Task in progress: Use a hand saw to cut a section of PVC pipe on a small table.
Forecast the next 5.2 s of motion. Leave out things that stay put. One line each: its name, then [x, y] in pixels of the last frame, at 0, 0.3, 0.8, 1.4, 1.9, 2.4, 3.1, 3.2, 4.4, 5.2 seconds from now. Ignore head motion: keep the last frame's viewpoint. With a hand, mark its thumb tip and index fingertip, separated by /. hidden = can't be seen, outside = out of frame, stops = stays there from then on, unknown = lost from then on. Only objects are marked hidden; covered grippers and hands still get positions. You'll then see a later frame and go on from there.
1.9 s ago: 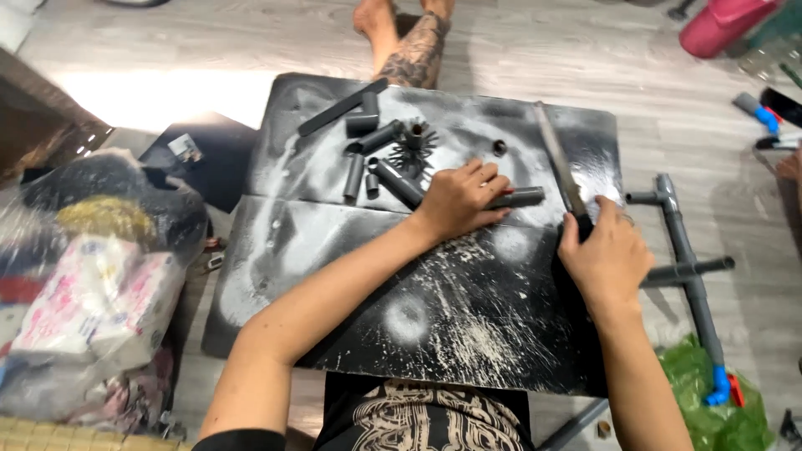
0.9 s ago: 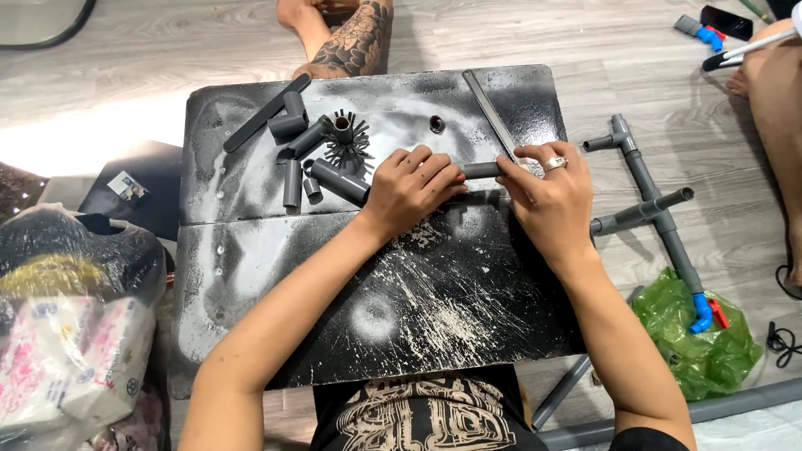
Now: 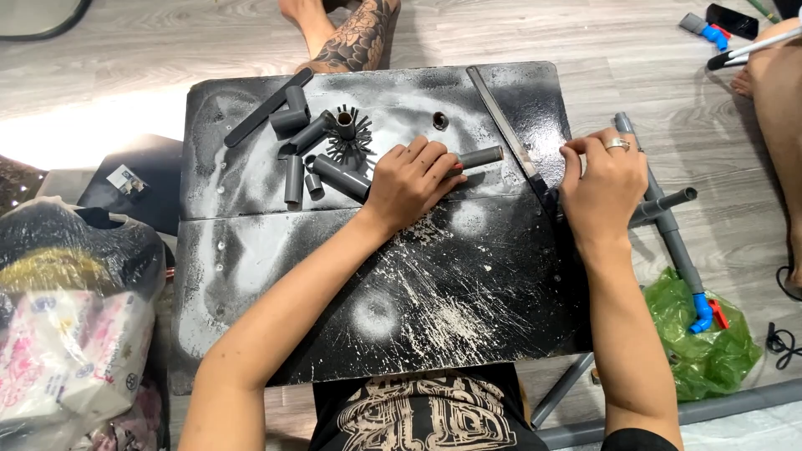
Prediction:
left hand: [462, 177]/[448, 164] [462, 178]/[446, 165] [462, 178]/[446, 165] [461, 178]/[445, 165] [461, 178]/[445, 163] [461, 179]/[445, 163] [463, 181]/[444, 165] [463, 182]/[445, 165] [462, 195]/[459, 181] [453, 173]/[450, 168]
right hand: [567, 152]/[570, 156] [557, 152]/[565, 157] [545, 157]/[547, 158] [544, 158]/[545, 158] [548, 156]/[546, 154] [541, 157]/[547, 157] [553, 155]/[559, 151] [546, 153]/[551, 150] [507, 179]/[504, 178] [534, 155]/[537, 147]

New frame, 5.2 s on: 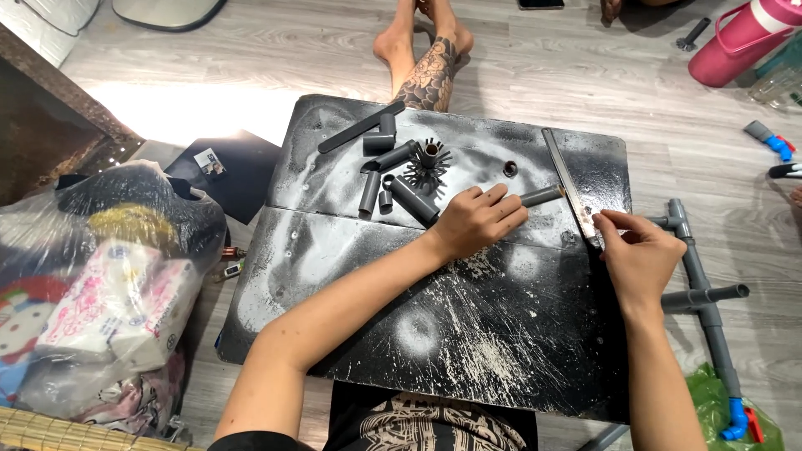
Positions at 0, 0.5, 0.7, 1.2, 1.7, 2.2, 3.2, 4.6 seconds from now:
gray PVC pipe with greenish joint: [521, 200] [518, 207] [522, 210] [530, 219] [535, 220] [536, 219] [537, 215] [535, 212]
left hand: [520, 215]/[518, 209] [526, 223]/[521, 197] [515, 216]/[522, 196] [527, 227]/[534, 212] [530, 234]/[538, 227] [540, 244]/[537, 233] [535, 239]/[533, 235] [531, 240]/[535, 238]
right hand: [600, 214]/[603, 208] [601, 213]/[608, 218] [598, 219]/[606, 212] [607, 212]/[608, 219] [596, 213]/[603, 208] [580, 224]/[588, 210] [579, 229]/[578, 226] [585, 223]/[579, 224]

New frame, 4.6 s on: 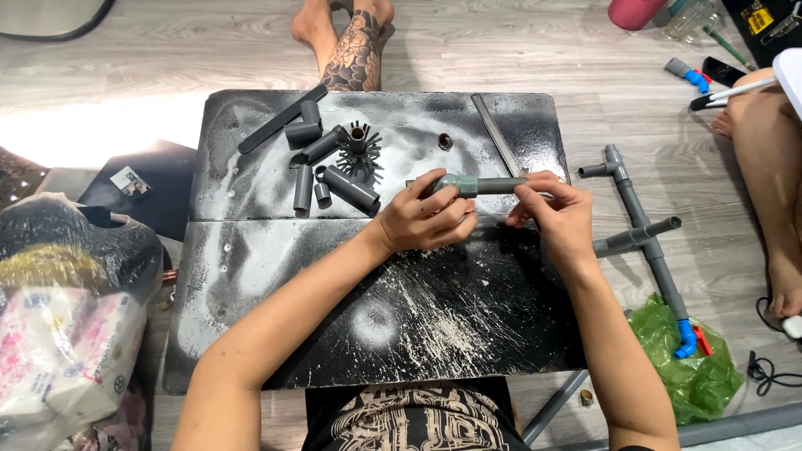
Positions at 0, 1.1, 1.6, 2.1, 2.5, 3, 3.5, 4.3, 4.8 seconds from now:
right hand: [521, 190]/[516, 192] [525, 193]/[525, 192] [525, 196]/[529, 195] [541, 192]/[542, 194] [547, 188]/[543, 186] [526, 190]/[523, 177] [519, 189]/[521, 189] stops

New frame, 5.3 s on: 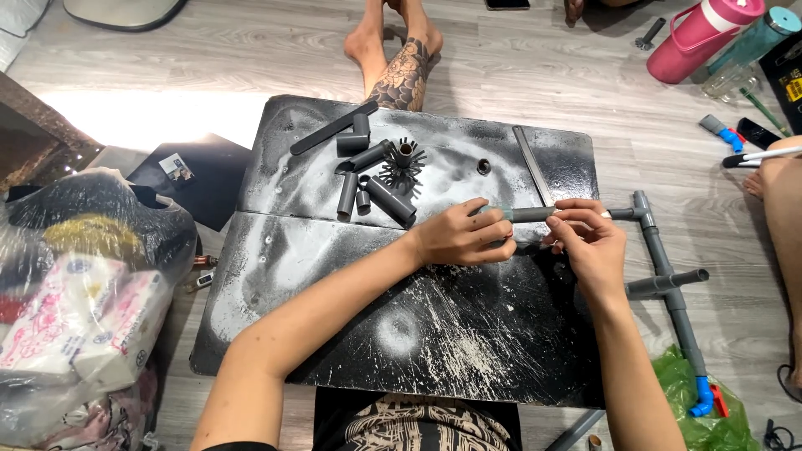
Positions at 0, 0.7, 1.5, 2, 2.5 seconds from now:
gray PVC pipe with greenish joint: [510, 215] [508, 216] [492, 216] [498, 213] [502, 211]
left hand: [505, 242]/[505, 242] [505, 244]/[506, 240] [496, 217]/[487, 194] [500, 219]/[489, 205] [492, 208]/[489, 207]
right hand: [552, 220]/[553, 219] [549, 217]/[554, 218] [564, 211]/[569, 206] [568, 212]/[564, 220] [563, 209]/[571, 192]

